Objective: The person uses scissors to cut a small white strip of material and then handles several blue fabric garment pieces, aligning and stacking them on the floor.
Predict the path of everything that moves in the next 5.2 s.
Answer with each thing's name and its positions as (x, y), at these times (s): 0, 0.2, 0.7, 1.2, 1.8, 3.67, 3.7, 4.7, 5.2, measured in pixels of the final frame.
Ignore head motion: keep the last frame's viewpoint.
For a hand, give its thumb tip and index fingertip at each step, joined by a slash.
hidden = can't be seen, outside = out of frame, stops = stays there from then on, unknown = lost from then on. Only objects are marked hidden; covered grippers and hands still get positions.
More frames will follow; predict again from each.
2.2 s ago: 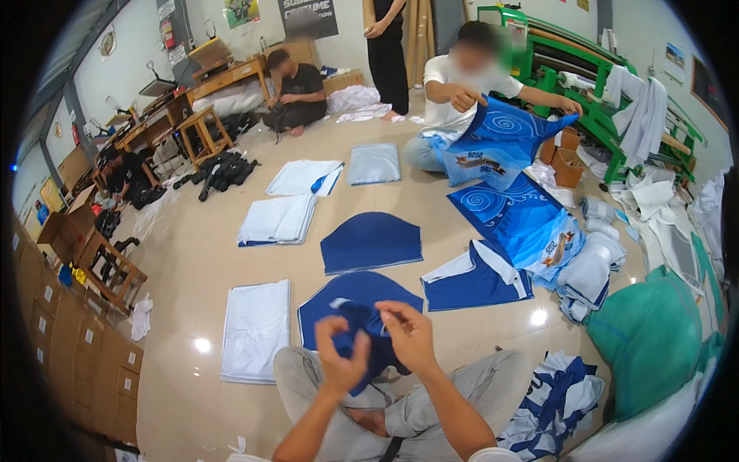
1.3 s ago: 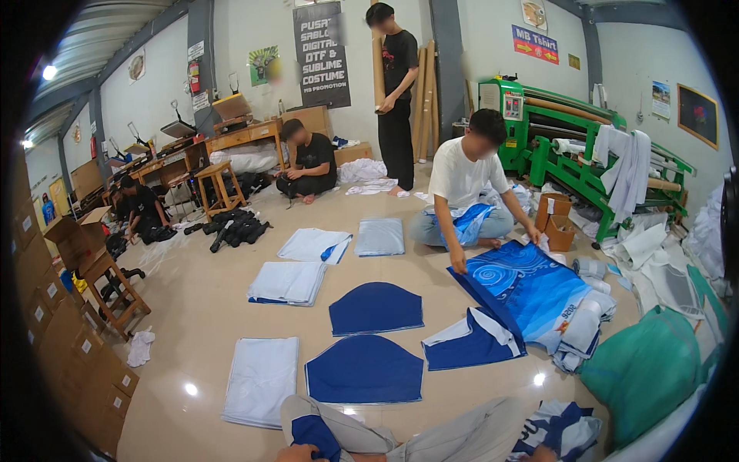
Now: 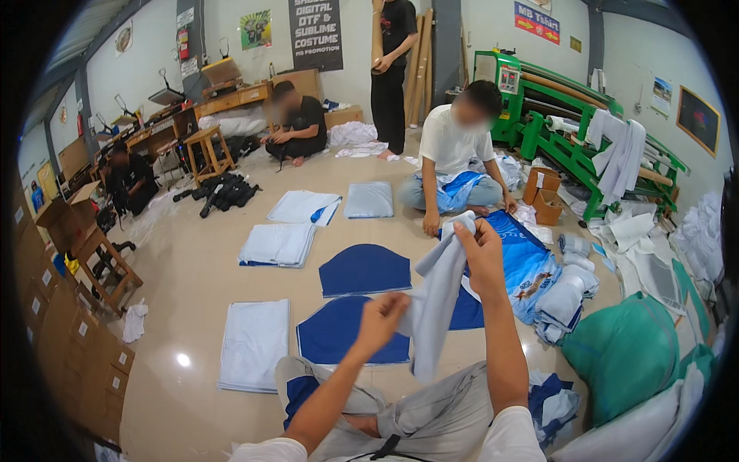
blue sleeve panel with white back: (436, 295) (393, 288) (359, 263) (360, 335) (379, 305) (351, 348) (352, 345) (358, 244) (365, 269)
left hand: (404, 296)/(404, 296) (353, 258)/(353, 266) (328, 260)/(322, 258) (363, 318)/(363, 306) (372, 283)/(358, 279) (271, 310)/(272, 311) (275, 310)/(277, 311) (313, 249)/(314, 252) (324, 290)/(323, 290)
right hand: (459, 227)/(460, 232) (456, 224)/(458, 229) (439, 225)/(444, 234) (370, 303)/(376, 303) (388, 304)/(392, 299) (421, 328)/(420, 325) (420, 323)/(420, 321) (411, 243)/(412, 246) (411, 283)/(412, 283)

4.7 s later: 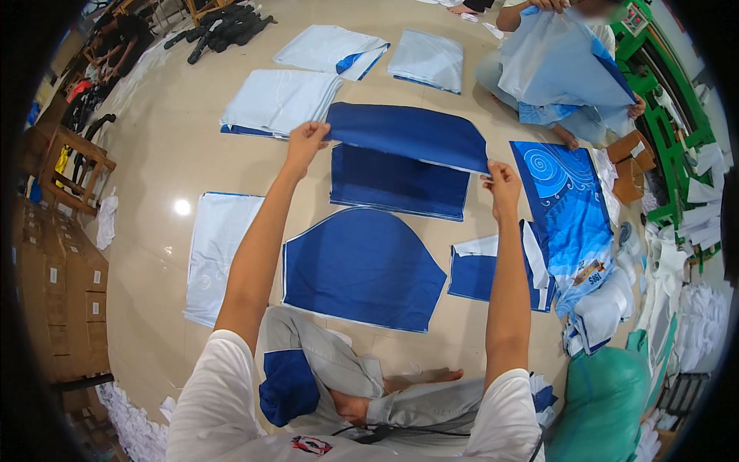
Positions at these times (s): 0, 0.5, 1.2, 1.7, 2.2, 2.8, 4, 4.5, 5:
blue sleeve panel with white back: (406, 134) (403, 165) stops
blue sleeve panel with white back: hidden hidden hidden hidden (530, 402) (547, 409) (457, 402) (460, 385) (422, 369)
left hand: (327, 126)/(328, 129) (334, 182)/(333, 181) (300, 209)/(300, 206) (280, 282)/(280, 280) (340, 311)/(336, 302) (365, 333)/(364, 323) (470, 411)/(465, 393) (349, 348)/(349, 339) (280, 311)/(283, 301)
right hand: (490, 163)/(488, 165) (462, 205)/(462, 204) (521, 267)/(521, 267) (508, 411)/(510, 415) (523, 397)/(526, 394) (572, 416)/(573, 415) (538, 420)/(553, 413) (578, 414)/(587, 407) (544, 432)/(554, 444)

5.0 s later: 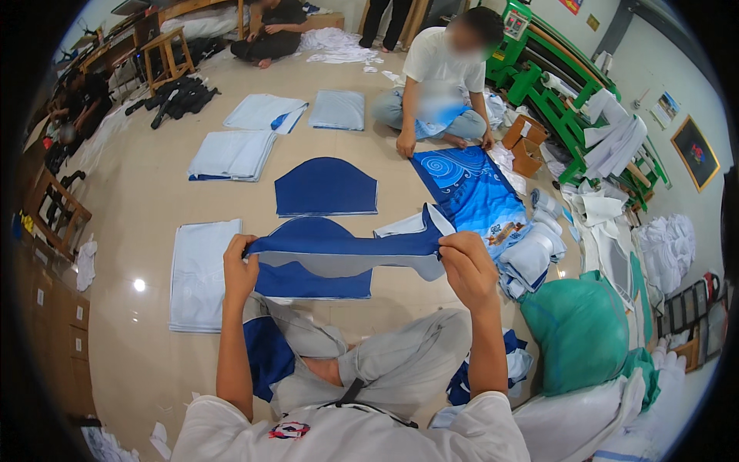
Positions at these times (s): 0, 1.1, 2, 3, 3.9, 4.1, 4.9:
blue sleeve panel with white back: (344, 252) (326, 231) (309, 257) (298, 265) (313, 266) stops
blue sleeve panel with white back: hidden hidden hidden hidden (512, 333) (541, 321) (447, 253)
left hand: (252, 251)/(254, 241) (258, 204)/(255, 206) (256, 271)/(253, 277) (246, 284)/(236, 291) (306, 257)/(299, 259) (424, 249)/(422, 242) (474, 207)/(465, 199)
right hand: (441, 256)/(444, 248) (394, 200)/(396, 201) (368, 269)/(370, 277) (377, 266)/(384, 273) (528, 323)/(522, 329) (569, 300)/(562, 301) (482, 248)/(479, 243)

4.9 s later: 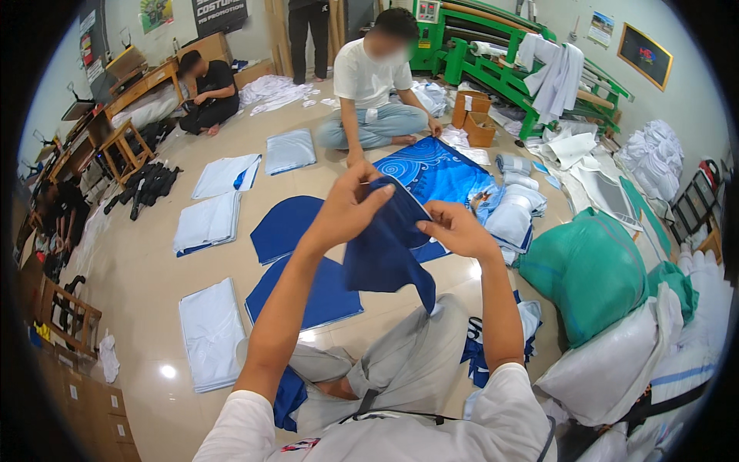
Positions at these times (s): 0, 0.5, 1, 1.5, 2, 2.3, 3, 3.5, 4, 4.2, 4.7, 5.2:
blue sleeve panel with white back: (387, 243) (336, 229) (358, 257) (326, 236) (294, 236) (299, 237) (291, 189) (296, 223) stops
left hand: (390, 193)/(380, 189) (313, 186)/(304, 184) (347, 245)/(336, 233) (292, 271)/(289, 262) (272, 268)/(263, 260) (248, 269)/(248, 256) (243, 209)/(244, 206) (261, 249)/(261, 248) (263, 264)/(259, 262) (254, 271)/(249, 270) (241, 311)/(241, 312) (287, 293)/(287, 295)
right hand: (423, 227)/(421, 224) (404, 211)/(403, 202) (351, 211)/(343, 202) (357, 190)/(354, 181) (353, 179)/(350, 173) (347, 178)/(345, 179) (343, 173)/(342, 173) (346, 223)/(347, 224) (347, 230)/(349, 229) (370, 231)/(371, 228) (482, 315)/(489, 314) (515, 335)/(523, 336)

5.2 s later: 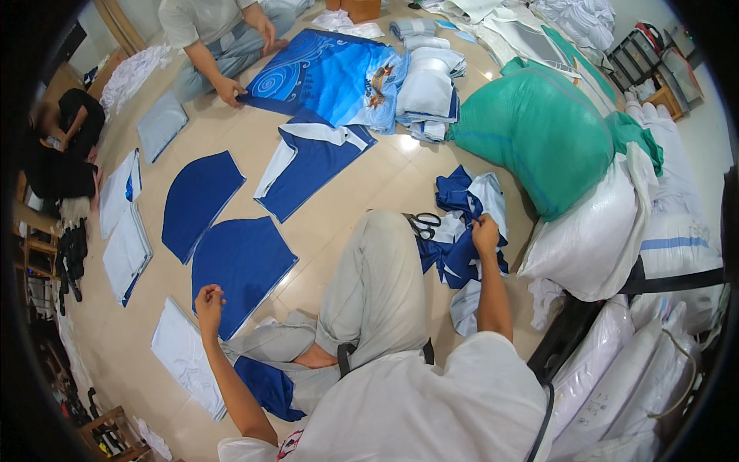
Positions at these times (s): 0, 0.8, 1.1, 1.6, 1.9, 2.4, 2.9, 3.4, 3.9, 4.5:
blue sleeve panel with white back: (464, 252) (383, 223) (349, 227) (302, 244) (282, 268) (247, 263) (201, 242) (206, 261) (237, 270) (246, 263)
left hand: (216, 287)/(218, 287) (345, 218)/(353, 203) (293, 221)/(313, 220) (256, 242)/(259, 241) (281, 290)/(248, 276) (203, 347)/(190, 328) (148, 293)/(142, 285) (190, 317)/(188, 311) (222, 323)/(222, 328) (222, 327)/(223, 335)
right hand: (475, 219)/(484, 218) (384, 182)/(377, 176) (335, 275)/(329, 259) (314, 271)/(290, 270) (265, 240)/(259, 227) (209, 170)/(217, 172) (211, 162)/(219, 167) (257, 220)/(258, 225) (281, 241)/(295, 247) (279, 240)/(295, 241)

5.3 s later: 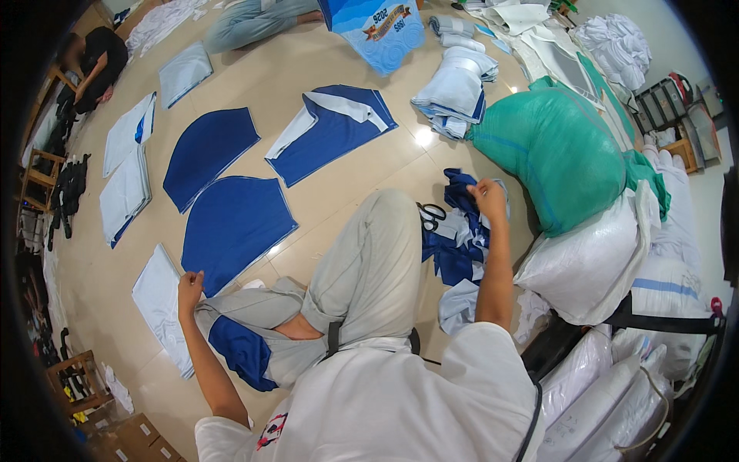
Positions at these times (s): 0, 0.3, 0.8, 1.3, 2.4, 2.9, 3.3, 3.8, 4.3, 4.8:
blue sleeve panel with white back: (465, 194) (487, 171) (383, 146) (292, 242) (308, 235) (321, 245) (340, 231) (322, 321) stops
left hand: (202, 271)/(201, 280) (293, 191)/(286, 185) (341, 175)/(332, 181) (221, 236)/(239, 255) (238, 265)/(226, 255) (272, 292)/(264, 279) (272, 301)/(269, 298) (270, 274)/(262, 271) (292, 176)/(277, 180) (292, 178)/(279, 183)
right hand: (471, 187)/(478, 190) (496, 119)/(503, 132) (395, 65)/(409, 65) (270, 244)/(265, 231) (287, 263)/(260, 262) (313, 246)/(290, 243) (385, 185)/(381, 179) (382, 144)/(381, 147) (386, 130)/(390, 127) (390, 126)/(395, 124)

